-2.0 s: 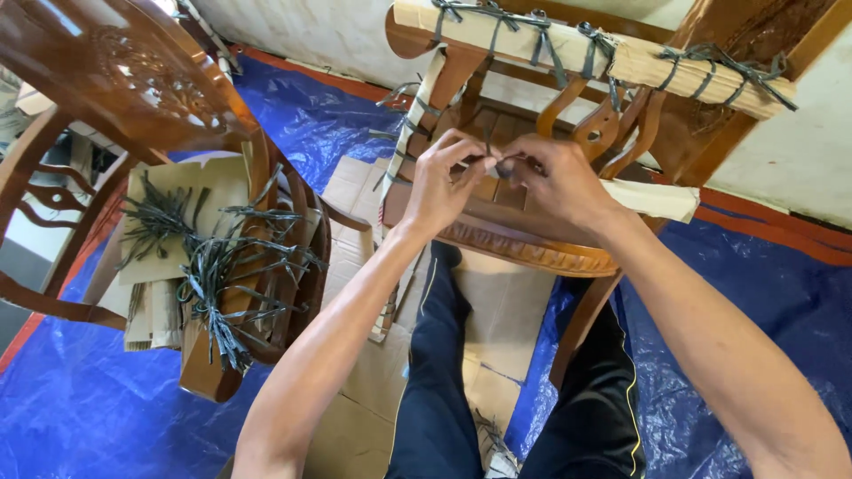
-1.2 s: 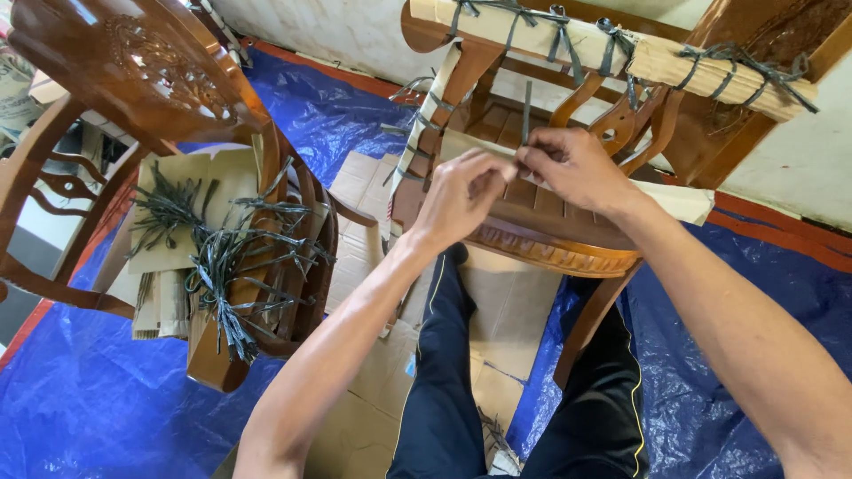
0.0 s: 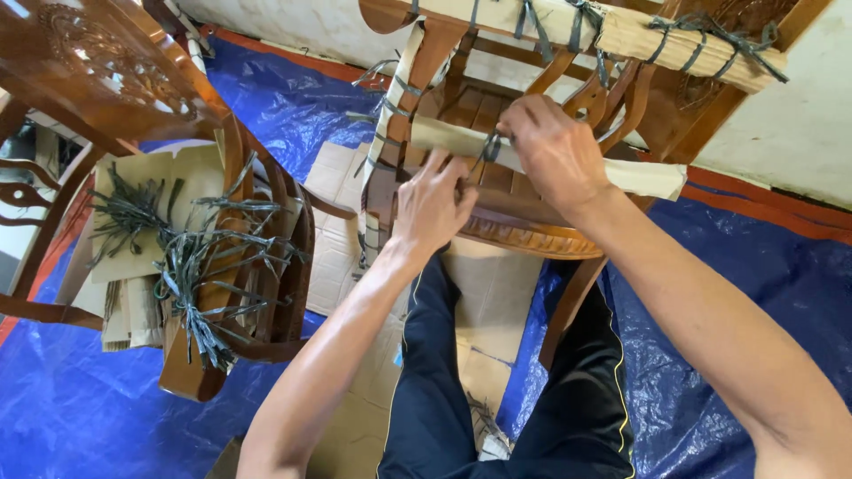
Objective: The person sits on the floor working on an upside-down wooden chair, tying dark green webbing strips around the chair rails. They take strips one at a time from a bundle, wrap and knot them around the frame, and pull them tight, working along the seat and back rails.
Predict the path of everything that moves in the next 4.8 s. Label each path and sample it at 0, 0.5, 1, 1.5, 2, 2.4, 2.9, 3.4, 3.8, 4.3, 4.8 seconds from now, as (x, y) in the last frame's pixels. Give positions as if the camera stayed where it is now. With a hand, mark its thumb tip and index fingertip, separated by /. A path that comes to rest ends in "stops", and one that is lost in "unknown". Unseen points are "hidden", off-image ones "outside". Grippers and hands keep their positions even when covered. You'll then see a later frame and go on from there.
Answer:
left hand: (474, 188)/(463, 173) (488, 177)/(480, 170) (486, 178)/(480, 171) (485, 177)/(480, 170) (484, 177)/(476, 171) (483, 130)/(481, 126) (485, 150)/(483, 112) (480, 134)/(483, 125) (479, 133)/(471, 122) (473, 140)/(473, 112) (242, 302)/(240, 300)
right hand: (516, 121)/(514, 114) (514, 105)/(529, 105) (513, 139)/(532, 132) (496, 135)/(505, 135) (500, 140)/(497, 132) (495, 152)/(493, 144) (497, 151)/(494, 141) (505, 145)/(506, 133) (500, 152)/(507, 145) (499, 194)/(508, 171) (465, 319)/(463, 311)

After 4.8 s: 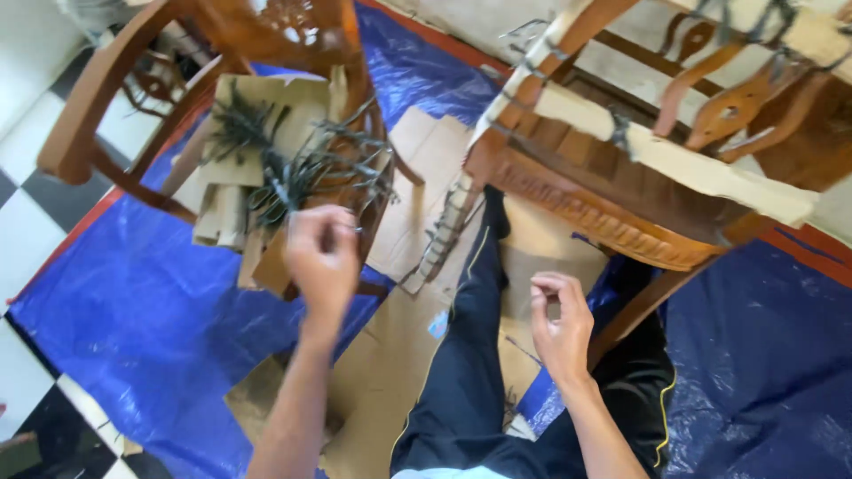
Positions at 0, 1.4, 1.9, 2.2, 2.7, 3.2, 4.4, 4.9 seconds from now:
bundle of long dark green strips: (304, 173) (504, 281) (489, 283) (390, 200) (227, 146) (302, 185) (314, 183) (314, 183)
dark green tying strip: hidden (582, 273) (615, 282) (749, 290) (622, 304) (627, 305) (557, 241) (558, 148)
left hand: (342, 217)/(340, 215) (459, 289)/(461, 286) (457, 287)/(453, 281) (369, 218)/(374, 233) (265, 168)/(251, 151) (357, 215)/(299, 188) (577, 160)/(579, 146) (587, 92)/(589, 85)
right hand: (536, 290)/(537, 282) (648, 271)/(599, 261) (719, 284)/(681, 281) (843, 335)/(795, 321) (690, 314)/(658, 309) (687, 312)/(655, 308) (571, 227)/(560, 230) (566, 131)/(560, 130)

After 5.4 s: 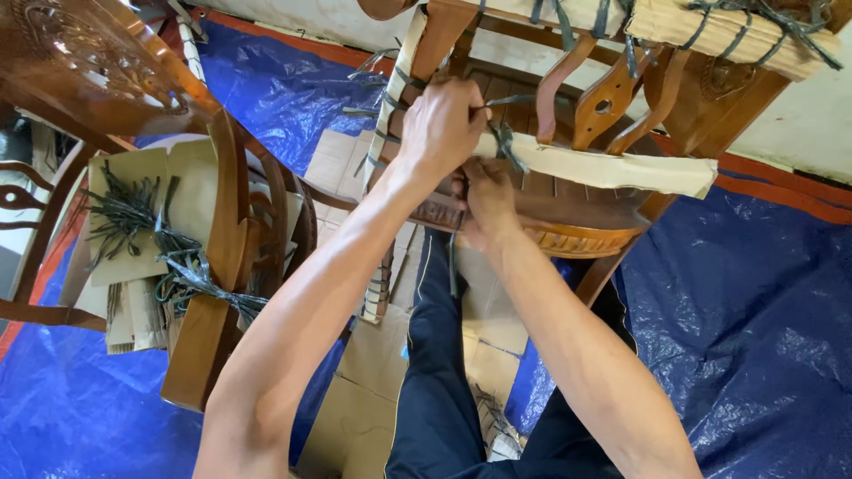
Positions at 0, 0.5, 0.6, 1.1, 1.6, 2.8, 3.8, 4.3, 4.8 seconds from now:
dark green tying strip: (469, 146) (431, 134) (436, 144) (471, 129) (467, 121) (436, 168) (462, 138) (464, 137) (462, 144)
left hand: (487, 112)/(475, 109) (446, 137)/(447, 125) (445, 152)/(446, 138) (459, 160)/(456, 149) (468, 133)/(451, 125) (455, 167)/(450, 163) (436, 192)/(439, 174) (439, 198)/(444, 177) (440, 199)/(450, 186)
right hand: (462, 157)/(459, 162) (454, 174)/(440, 185) (469, 141)/(456, 162) (509, 52)/(479, 67) (458, 181)/(471, 155) (467, 178)/(463, 146) (458, 102)/(464, 95) (489, 101)/(488, 95) (452, 96)/(459, 90)

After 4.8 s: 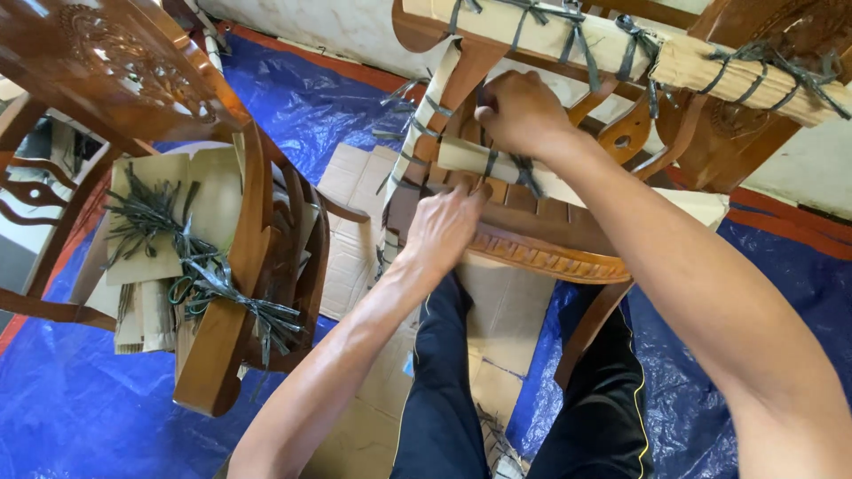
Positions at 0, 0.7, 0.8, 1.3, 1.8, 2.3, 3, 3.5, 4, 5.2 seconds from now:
left hand: (464, 211)/(475, 199) (486, 164)/(478, 156) (491, 156)/(481, 151) (486, 177)/(476, 179) (481, 164)/(480, 160) (473, 150)/(474, 159) (460, 203)/(476, 183) (488, 186)/(495, 175) (490, 152)/(495, 140) (486, 159)/(487, 145)
right hand: (484, 114)/(491, 109) (498, 164)/(490, 155) (493, 171)/(487, 159) (490, 149)/(499, 164) (495, 164)/(494, 157) (507, 163)/(494, 148) (504, 125)/(503, 122) (494, 193)/(501, 167) (504, 171)/(513, 159) (503, 158)/(505, 149)

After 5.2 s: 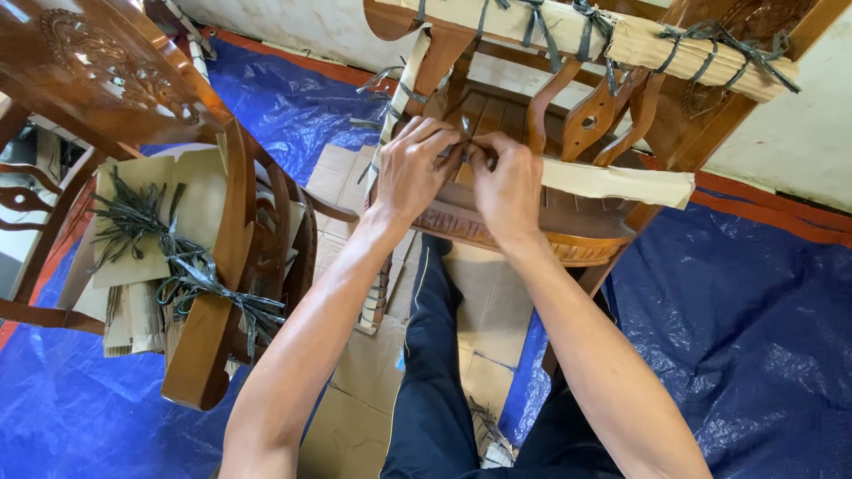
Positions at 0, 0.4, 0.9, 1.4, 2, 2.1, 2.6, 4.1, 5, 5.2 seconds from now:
bundle of long dark green strips: (224, 291) (224, 291) (224, 291) (224, 291) (224, 291) (224, 291) (224, 291) (324, 324) (405, 360) (399, 358)
left hand: (458, 150)/(457, 136) (451, 156)/(459, 137) (452, 152)/(452, 138) (451, 154)/(451, 142) (454, 144)/(451, 135) (454, 141)/(452, 131) (392, 203)/(391, 179) (299, 359)/(311, 336) (390, 393)/(405, 380) (388, 388)/(403, 379)
right hand: (474, 149)/(475, 140) (472, 148)/(467, 151) (468, 146)/(464, 148) (467, 147)/(463, 151) (481, 163)/(477, 163) (484, 166)/(483, 164) (464, 221)/(468, 212) (445, 346)/(437, 342) (493, 329)/(492, 304) (488, 333)/(487, 322)

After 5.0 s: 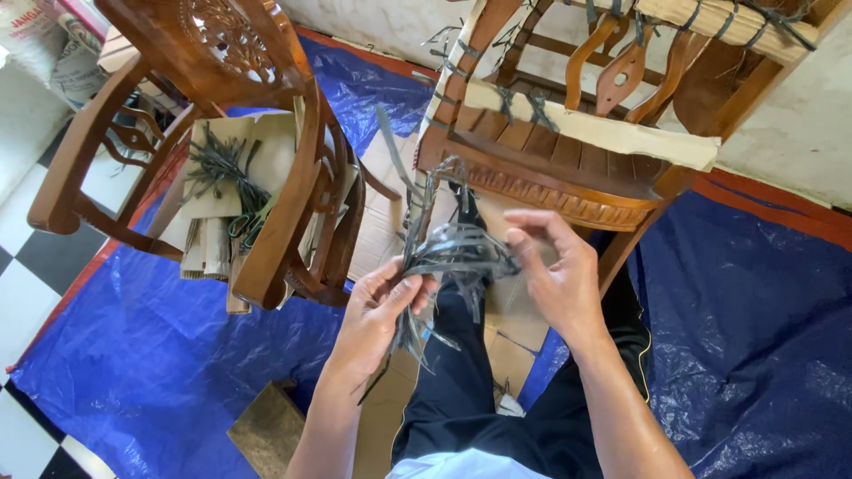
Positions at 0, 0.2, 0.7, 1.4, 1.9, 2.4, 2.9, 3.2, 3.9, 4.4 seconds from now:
bundle of long dark green strips: (433, 259) (427, 260) (412, 258) (200, 191) (267, 210) (278, 221) stops
dark green tying strip: hidden hidden (457, 256) (624, 201) (554, 190) (566, 198) (535, 218) (517, 230) (584, 222) (538, 214)
left hand: (418, 278)/(431, 274) (416, 277)/(429, 275) (404, 271)/(417, 259) (195, 209)/(196, 195) (312, 218)/(263, 214) (327, 237)/(268, 224) (479, 212)/(501, 216) (518, 236)/(519, 265) (572, 261)/(562, 271) (477, 125)/(483, 99)
right hand: (509, 234)/(511, 218) (505, 244)/(505, 240) (492, 257)/(491, 260) (637, 224)/(623, 239) (587, 230)/(579, 246) (592, 237)/(584, 248) (512, 267)/(506, 277) (544, 251)/(530, 239) (595, 236)/(589, 231) (538, 232)/(536, 225)

